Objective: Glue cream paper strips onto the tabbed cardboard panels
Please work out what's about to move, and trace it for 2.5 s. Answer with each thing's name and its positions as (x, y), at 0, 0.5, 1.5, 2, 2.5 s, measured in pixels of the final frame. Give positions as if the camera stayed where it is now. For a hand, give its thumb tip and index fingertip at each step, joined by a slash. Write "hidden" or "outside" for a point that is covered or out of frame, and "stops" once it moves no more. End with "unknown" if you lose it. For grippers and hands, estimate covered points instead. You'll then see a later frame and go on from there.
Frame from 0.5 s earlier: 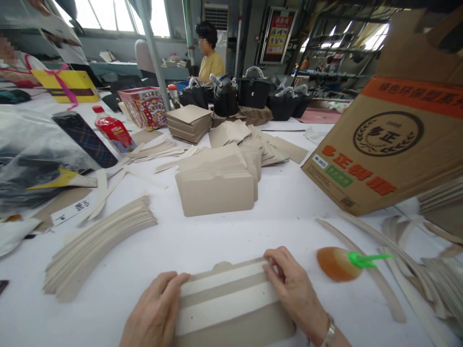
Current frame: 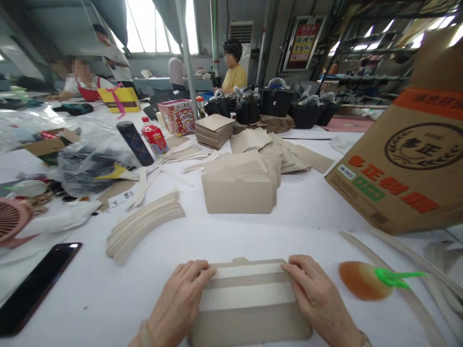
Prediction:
tabbed cardboard panel: (239, 196) (239, 196) (237, 199) (243, 248) (243, 199)
tabbed cardboard panel: hidden hidden hidden (241, 266) (240, 232)
left hand: (200, 282)/(216, 274) (175, 252)/(175, 244) (217, 211)/(202, 199) (210, 249)/(212, 240) (230, 193)/(231, 185)
right hand: (296, 275)/(282, 270) (325, 287)/(322, 285) (265, 210)/(268, 208) (292, 244)/(293, 252) (285, 210)/(289, 196)

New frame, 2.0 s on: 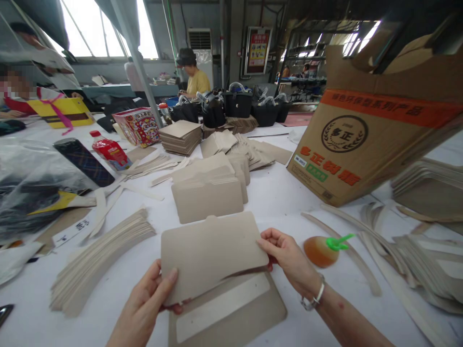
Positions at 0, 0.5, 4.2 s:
tabbed cardboard panel: (213, 254) (209, 205) (241, 337)
tabbed cardboard panel: (217, 273) (210, 238) (208, 251)
left hand: (176, 266)/(182, 255) (192, 202)/(195, 193) unknown
right hand: (258, 238)/(261, 245) (249, 207)/(252, 193) (290, 314)/(279, 307)

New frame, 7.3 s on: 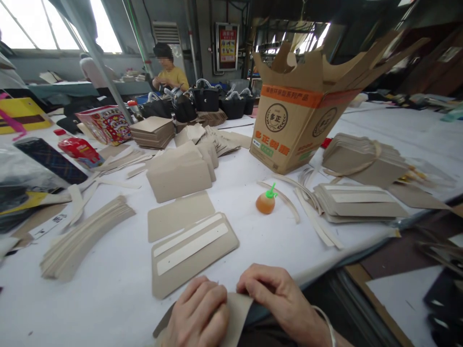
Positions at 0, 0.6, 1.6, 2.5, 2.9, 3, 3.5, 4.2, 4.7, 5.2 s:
tabbed cardboard panel: (217, 318) (223, 333) (223, 329) (223, 284) (197, 255) (195, 252) (197, 248) (190, 246) stops
left hand: (218, 311)/(227, 320) (222, 342)/outside outside unknown
right hand: (247, 282)/(240, 297) (248, 319)/(233, 328) (257, 317)/(251, 320) (251, 262)/(256, 276) (228, 229)/(236, 239) (225, 227)/(233, 235) (226, 228)/(233, 236) (250, 217)/(255, 225) (271, 209)/(280, 202) unknown

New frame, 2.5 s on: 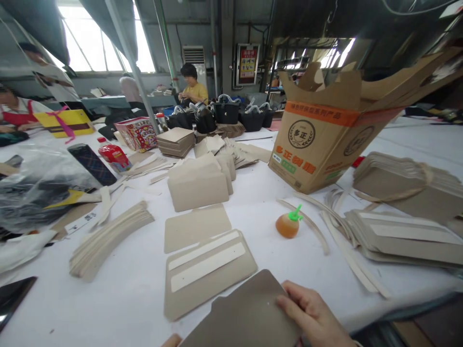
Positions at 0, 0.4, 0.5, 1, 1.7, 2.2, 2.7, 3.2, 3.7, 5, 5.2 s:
tabbed cardboard panel: (242, 318) (214, 276) (212, 272) (213, 267) (206, 266) stops
amber glue bottle with green nozzle: (288, 226) (288, 226) (288, 226) (288, 226) (288, 226) (288, 226) (287, 234) (286, 247) (271, 255) (260, 257) (260, 256)
right hand: (275, 296)/(280, 315) (247, 251)/(255, 263) (243, 248)/(251, 258) (243, 248)/(251, 259) (271, 240)/(277, 250) (295, 233)/(305, 225) unknown

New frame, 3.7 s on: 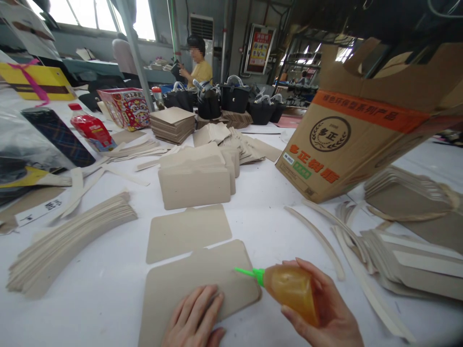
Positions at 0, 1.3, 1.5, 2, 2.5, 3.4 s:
amber glue bottle with green nozzle: (291, 291) (277, 295) (277, 293) (284, 291) (280, 297) hidden
left hand: (217, 322)/(220, 296) (215, 321)/(219, 296) (214, 320)/(219, 296) (214, 321)/(219, 297) (214, 322)/(219, 296) outside/(183, 334)
right hand: (287, 302)/(298, 265) (274, 307)/(280, 273) (273, 304)/(279, 270) (279, 302)/(288, 269) (275, 309)/(283, 274) unknown

